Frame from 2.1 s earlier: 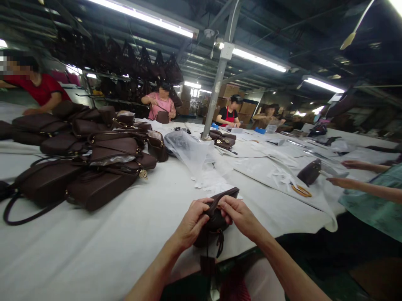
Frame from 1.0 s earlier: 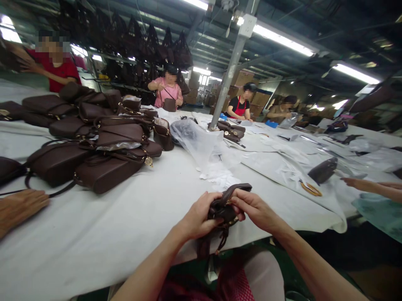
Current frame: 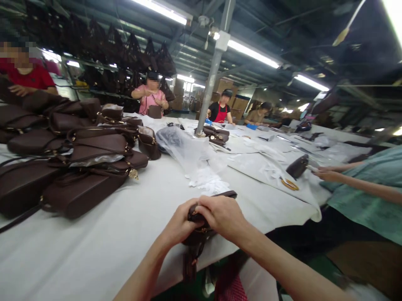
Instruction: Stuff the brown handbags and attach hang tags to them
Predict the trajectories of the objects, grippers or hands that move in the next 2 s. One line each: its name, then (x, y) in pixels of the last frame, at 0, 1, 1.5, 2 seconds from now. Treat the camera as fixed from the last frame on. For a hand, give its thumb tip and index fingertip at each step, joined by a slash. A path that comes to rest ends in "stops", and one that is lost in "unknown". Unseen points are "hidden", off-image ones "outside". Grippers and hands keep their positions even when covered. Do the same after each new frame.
brown handbag: (204, 224) (243, 112) (193, 131) (193, 131)
brown handbag: (98, 149) (98, 149) (82, 150) (107, 137)
left hand: (202, 223)/(208, 211) (142, 227)/(145, 221) (141, 230)/(146, 224) (138, 231)/(145, 225)
right hand: (199, 207)/(201, 214) (253, 123)/(251, 126) (124, 158)/(111, 146) (135, 126)/(135, 128)

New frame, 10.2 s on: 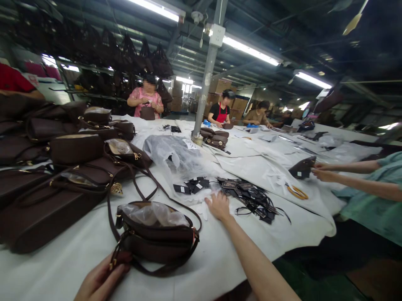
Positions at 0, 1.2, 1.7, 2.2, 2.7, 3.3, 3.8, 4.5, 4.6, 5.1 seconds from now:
brown handbag: (157, 237) (160, 240) (167, 237) (180, 235) (177, 238) (170, 245) (175, 240) (173, 243) stops
left hand: (125, 269)/(129, 259) (99, 291)/(101, 300) (120, 250)/(125, 230) (128, 237)/(134, 231) (77, 227)/(89, 222) (114, 241)/(136, 224) (167, 226)/(167, 231) (175, 270)/(172, 252) (169, 260)/(167, 254) (163, 247)/(166, 248)
right hand: (208, 201)/(213, 194) outside (187, 223)/(184, 224) (200, 222)/(198, 219) (197, 224)/(194, 220) (192, 231)/(188, 209) (217, 211)/(210, 210) (191, 248)/(180, 241) (188, 240)/(182, 235) (180, 267)/(175, 234)

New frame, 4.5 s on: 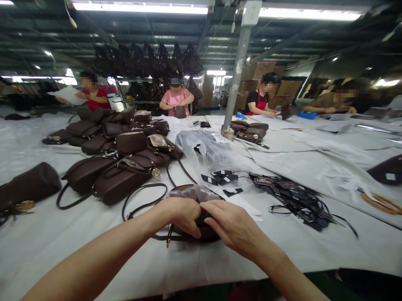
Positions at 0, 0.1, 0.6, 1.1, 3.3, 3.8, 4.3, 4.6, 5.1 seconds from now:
black hang tag: hidden hidden hidden hidden hidden (259, 181) (292, 170) (229, 220) outside
left hand: (199, 235)/(196, 223) (194, 227)/(193, 223) (189, 217)/(192, 219) (148, 201)/(151, 204) unknown
right hand: (212, 219)/(202, 212) (210, 215)/(205, 211) (203, 235)/(199, 210) (209, 212)/(199, 201) (253, 176)/(250, 174) (269, 180)/(265, 182) (295, 163)/(302, 168) (232, 216)/(235, 206) (159, 299)/(169, 248)

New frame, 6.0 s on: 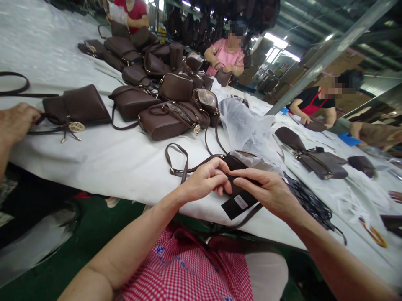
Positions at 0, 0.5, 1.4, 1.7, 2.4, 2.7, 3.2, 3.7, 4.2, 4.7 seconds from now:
brown handbag: (246, 177) (247, 181) (249, 180) (248, 178) (248, 180) (245, 179) (255, 178) stops
black hang tag: (239, 203) (240, 175) (237, 171) (236, 170) (230, 178) (228, 177) (221, 165) (221, 163) (222, 164) (215, 163)
left hand: (228, 179)/(227, 175) (221, 172)/(224, 170) (228, 165)/(230, 153) (225, 158)/(226, 153) (227, 155)/(225, 153) (218, 161)/(222, 160) (207, 177)/(207, 177) (205, 174)/(205, 175) (211, 166)/(212, 170) (216, 164)/(211, 169)
right hand: (234, 181)/(227, 177) (236, 149)/(234, 154) (233, 149)/(230, 153) (230, 147)/(229, 150) (230, 150)/(227, 145) (230, 149)/(231, 150) (214, 174)/(208, 174) (208, 165)/(207, 172) (212, 170)/(207, 176) (217, 176)/(212, 176)

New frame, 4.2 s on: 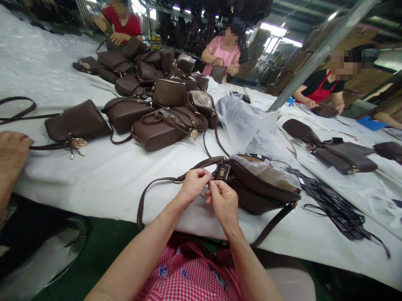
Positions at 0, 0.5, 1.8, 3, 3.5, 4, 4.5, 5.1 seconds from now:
black hang tag: (222, 173) (214, 174) (213, 170) (212, 166) (212, 167) (213, 169) (218, 173) (216, 170)
left hand: (210, 176)/(211, 181) (215, 175)/(210, 180) (222, 173)/(222, 183) (222, 173)/(220, 182) (224, 174)/(221, 185) (223, 174)/(220, 186) (218, 183)/(219, 184) (209, 168)/(208, 172)
right hand: (211, 181)/(206, 188) (216, 190)/(211, 189) (225, 171)/(227, 169) (224, 173)/(227, 170) (224, 174)/(229, 169) (223, 173)/(228, 169) (222, 173)/(226, 171) (223, 176)/(223, 161)

